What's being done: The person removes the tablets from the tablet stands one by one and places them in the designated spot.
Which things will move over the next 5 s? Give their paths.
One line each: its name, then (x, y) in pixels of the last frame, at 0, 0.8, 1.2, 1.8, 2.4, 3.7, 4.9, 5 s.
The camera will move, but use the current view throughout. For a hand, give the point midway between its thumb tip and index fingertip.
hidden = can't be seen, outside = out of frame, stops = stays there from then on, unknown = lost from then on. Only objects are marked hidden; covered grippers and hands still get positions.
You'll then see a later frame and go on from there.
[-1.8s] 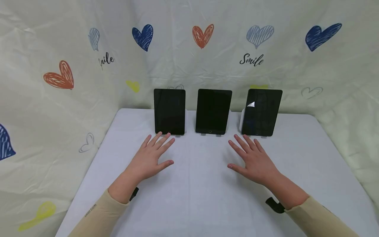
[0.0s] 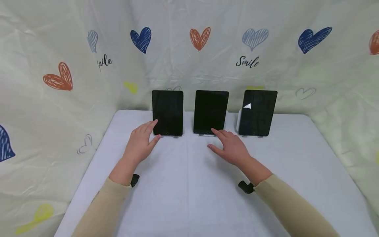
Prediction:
right hand: (215, 138) (202, 130) (197, 127) (191, 123) (186, 121) (186, 117) stops

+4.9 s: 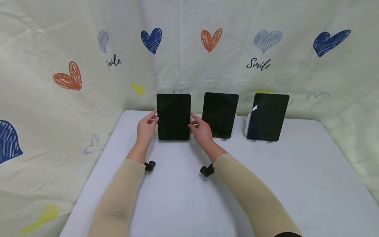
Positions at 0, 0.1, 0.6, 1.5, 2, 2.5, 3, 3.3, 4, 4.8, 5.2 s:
black tablet: (174, 117) (174, 117) (175, 124) (176, 138) (176, 148) (174, 157) (172, 162) (172, 165) stops
left hand: (162, 113) (162, 114) (163, 119) (164, 133) (165, 141) (162, 150) (161, 157) (162, 159) (161, 161) (161, 157) (165, 150)
right hand: (194, 118) (194, 119) (197, 124) (198, 139) (198, 148) (196, 158) (194, 163) (193, 165) (193, 167) (194, 165) (197, 163)

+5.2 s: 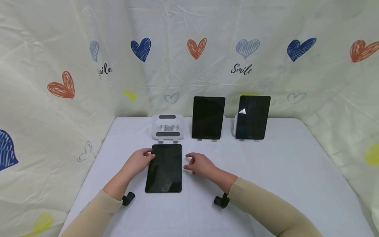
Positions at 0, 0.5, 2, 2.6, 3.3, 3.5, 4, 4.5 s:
left hand: (158, 153) (167, 146) (187, 126) (194, 118) (199, 114) stops
right hand: (190, 163) (196, 157) (227, 130) (230, 121) (227, 114) stops

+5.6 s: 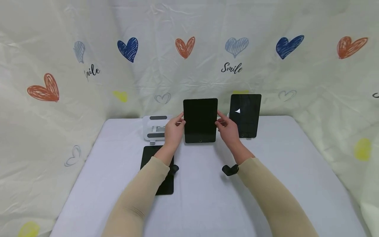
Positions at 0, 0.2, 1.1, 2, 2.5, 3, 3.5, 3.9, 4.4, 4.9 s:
black tablet: (200, 120) (199, 123) (200, 138) (201, 157) (204, 162) (203, 165) stops
left hand: (189, 116) (188, 118) (188, 131) (190, 151) (192, 156) (193, 160) (193, 161) (192, 161) (193, 159) (195, 149)
right hand: (222, 116) (221, 118) (222, 132) (223, 150) (223, 157) (224, 160) (223, 160) (223, 160) (224, 159) (227, 154)

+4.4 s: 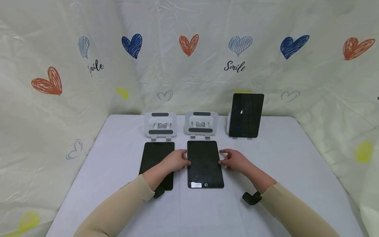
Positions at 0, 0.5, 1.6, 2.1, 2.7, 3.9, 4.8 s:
left hand: (194, 158) (196, 147) (217, 129) (228, 122) (236, 121) (238, 121) (236, 115)
right hand: (225, 158) (228, 153) (252, 131) (261, 121) (264, 116) (266, 117) (268, 116)

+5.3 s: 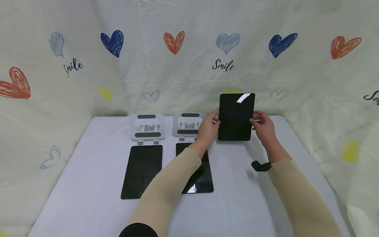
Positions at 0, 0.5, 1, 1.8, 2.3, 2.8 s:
black tablet: (236, 117) (237, 126) (238, 139) (240, 158) (241, 162) (242, 165)
left hand: (225, 114) (225, 121) (226, 134) (229, 154) (229, 159) (230, 162)
right hand: (257, 115) (258, 121) (259, 134) (261, 153) (262, 158) (263, 161)

